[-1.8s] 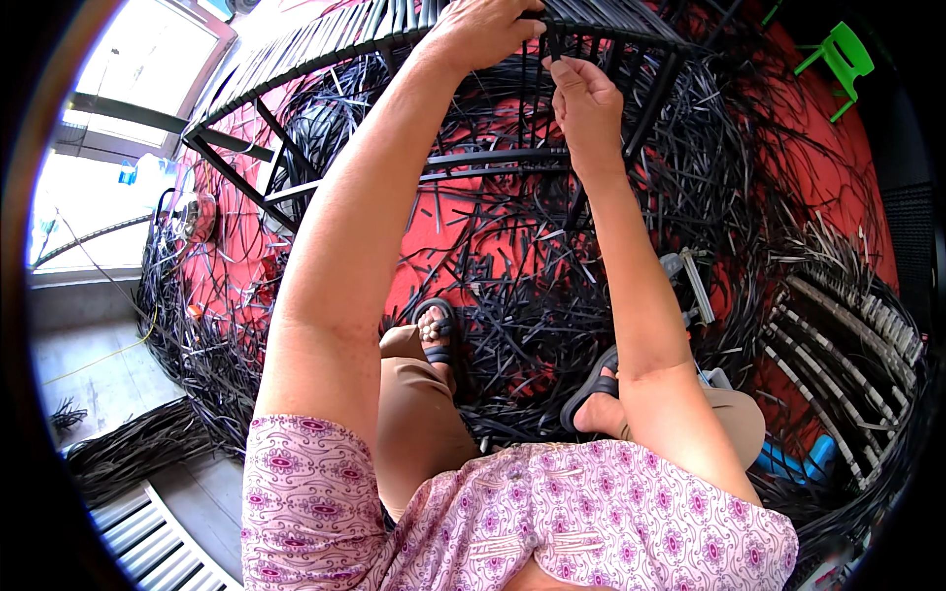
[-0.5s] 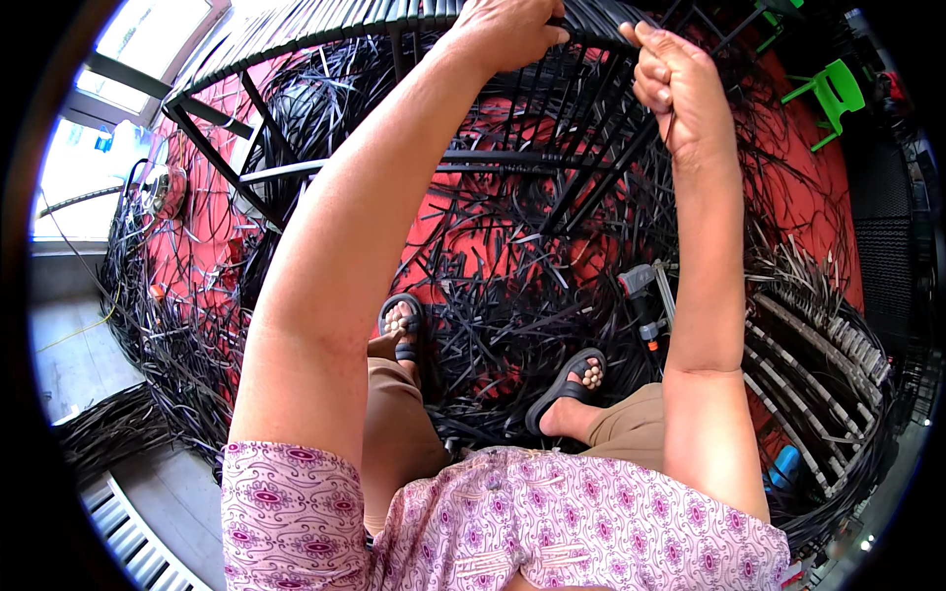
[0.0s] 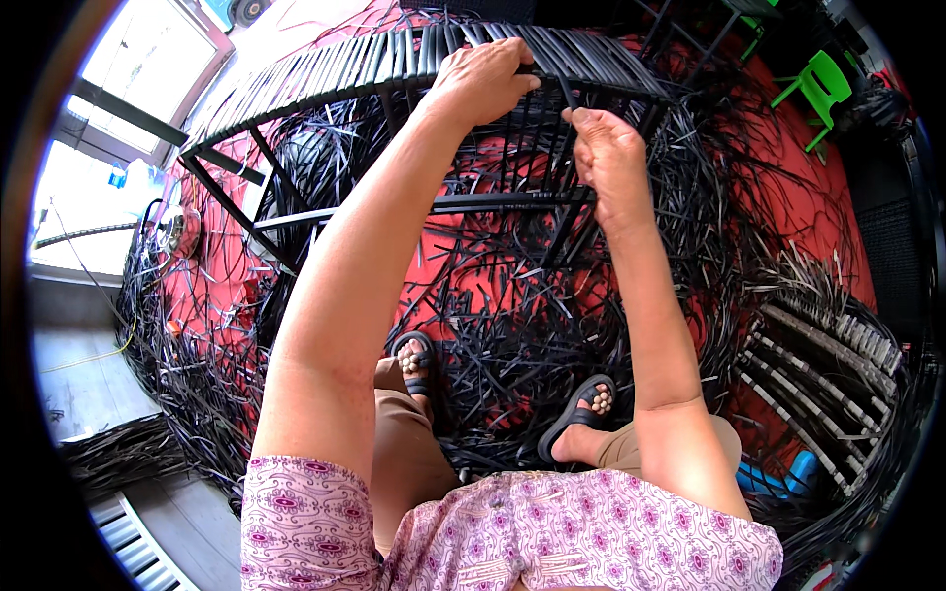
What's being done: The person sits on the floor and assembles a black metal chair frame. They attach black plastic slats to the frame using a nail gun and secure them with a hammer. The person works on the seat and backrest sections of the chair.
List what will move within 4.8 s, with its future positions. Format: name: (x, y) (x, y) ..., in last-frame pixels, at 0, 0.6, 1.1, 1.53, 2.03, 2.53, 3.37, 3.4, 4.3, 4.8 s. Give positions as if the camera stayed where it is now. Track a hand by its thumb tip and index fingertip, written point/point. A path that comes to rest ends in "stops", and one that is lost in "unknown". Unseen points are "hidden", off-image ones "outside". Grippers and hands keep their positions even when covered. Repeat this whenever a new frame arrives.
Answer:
black metal chair frame with slats: (436, 140) (435, 132) (438, 143) (440, 146) (424, 170) (423, 169) (421, 170) (421, 170) (427, 176) (431, 208)
black plastic strip: (566, 96) (557, 104) (540, 154) (537, 151) (540, 168) (543, 174) (535, 168) (535, 168) (534, 174) (549, 196)
left hand: (534, 78)/(523, 58) (533, 76)/(523, 57) (530, 54)/(515, 44) (534, 47)/(531, 30) (513, 165)/(511, 162) (513, 158)/(500, 160) (517, 157)/(509, 155) (517, 157)/(509, 155) (518, 165)/(511, 164) (539, 195)/(524, 219)
right hand: (577, 111)/(564, 120) (554, 123)/(546, 130) (536, 184)/(529, 189) (534, 177)/(528, 181) (537, 186)/(532, 189) (544, 190)/(539, 188) (534, 182)/(530, 182) (535, 182)/(531, 181) (534, 182)/(528, 183) (533, 193)/(525, 190)

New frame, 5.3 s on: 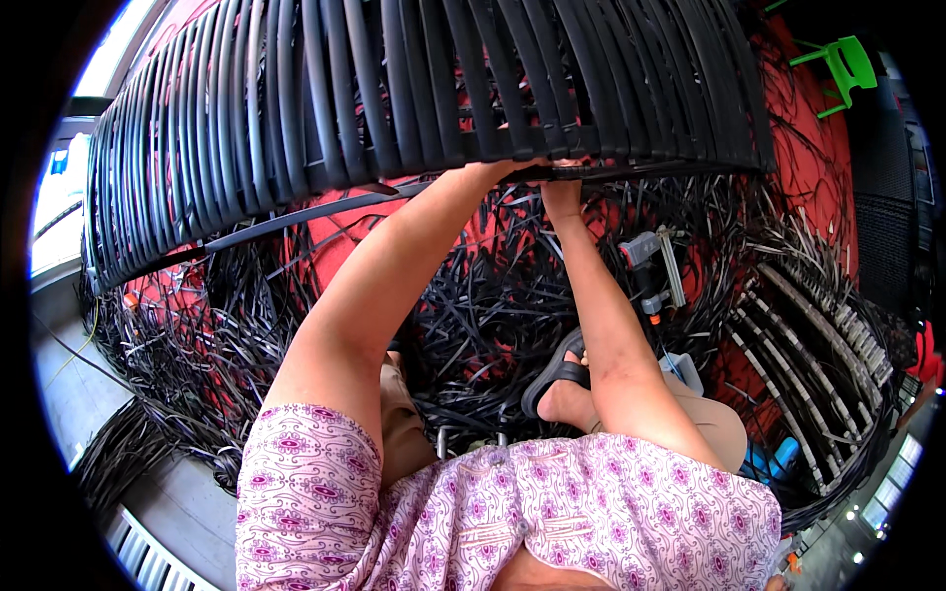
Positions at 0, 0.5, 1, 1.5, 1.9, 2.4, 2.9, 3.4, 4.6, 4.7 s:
black metal chair frame with slats: (421, 126) (424, 119) (417, 120) (414, 127) (422, 128) (422, 160) (413, 155) (422, 156) (424, 173) (423, 164)
black plastic strip: (562, 168) (560, 176) (553, 214) (532, 184) (542, 165) (537, 203) (533, 196) (530, 199) (523, 206) (522, 206)
left hand: (552, 156)/(538, 143) (558, 163)/(545, 160) (541, 217)/(546, 212) (520, 152)/(518, 150) (540, 160)/(526, 168) (517, 187)/(535, 171) (518, 182)/(533, 172) (521, 171)/(535, 167) (515, 172)/(524, 166) (514, 174)/(521, 167)
right hand: (541, 151)/(536, 144) (563, 177)/(541, 176) (552, 177)/(544, 185) (537, 176)/(532, 184) (531, 149)/(519, 143) (556, 191)/(527, 197) (536, 195)/(522, 197) (532, 198)/(517, 200) (518, 191)/(514, 188) (520, 200)/(514, 196)

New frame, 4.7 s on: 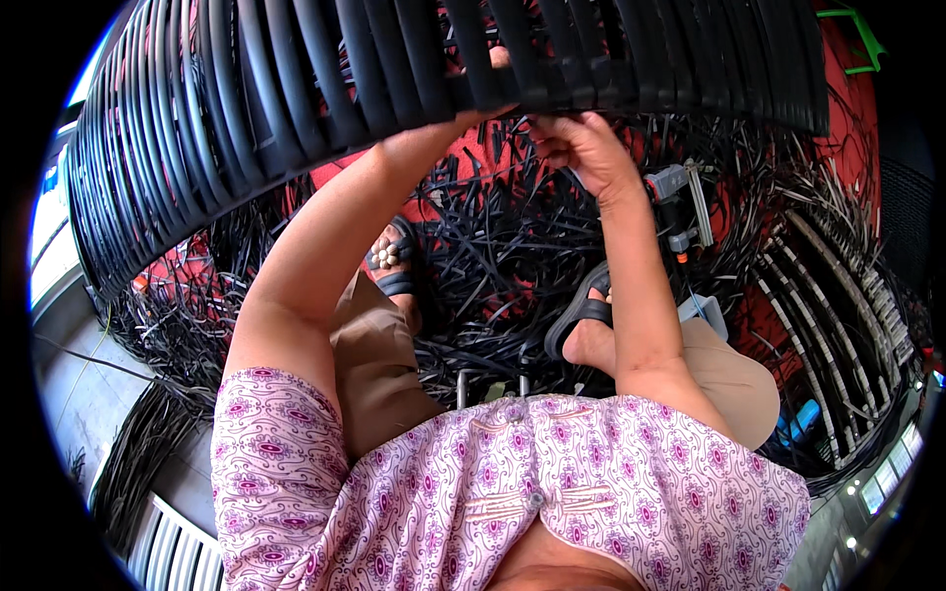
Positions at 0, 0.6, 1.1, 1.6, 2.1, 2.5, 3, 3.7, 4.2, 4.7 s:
black metal chair frame with slats: (429, 89) (401, 98) (386, 78) (451, 31) (451, 52) (471, 69) (484, 94) (482, 97) (466, 89) (456, 91)
black plastic strip: (544, 130) (559, 104) (561, 85) (570, 55) (546, 81) (559, 82) (566, 99) stops
gray pneumatic nail gun: (678, 204) (678, 204) (678, 204) (678, 204) (678, 204) (678, 204) (678, 204) (678, 197) (687, 198) (753, 158)
left hand: (533, 95)/(541, 88) (544, 93)/(560, 74) (550, 74)/(549, 53) (568, 45)/(561, 38) (553, 85)/(545, 73) (552, 83)/(547, 67) (558, 103)/(550, 84) stops
right hand: (542, 123)/(533, 119) (561, 96)/(549, 97) (565, 77)/(554, 86) (573, 55)/(564, 57) (541, 91)/(537, 86) (561, 111)/(556, 111) (651, 218)/(656, 219) (667, 223)/(678, 208) (676, 217)/(686, 210) (749, 189)/(759, 185)

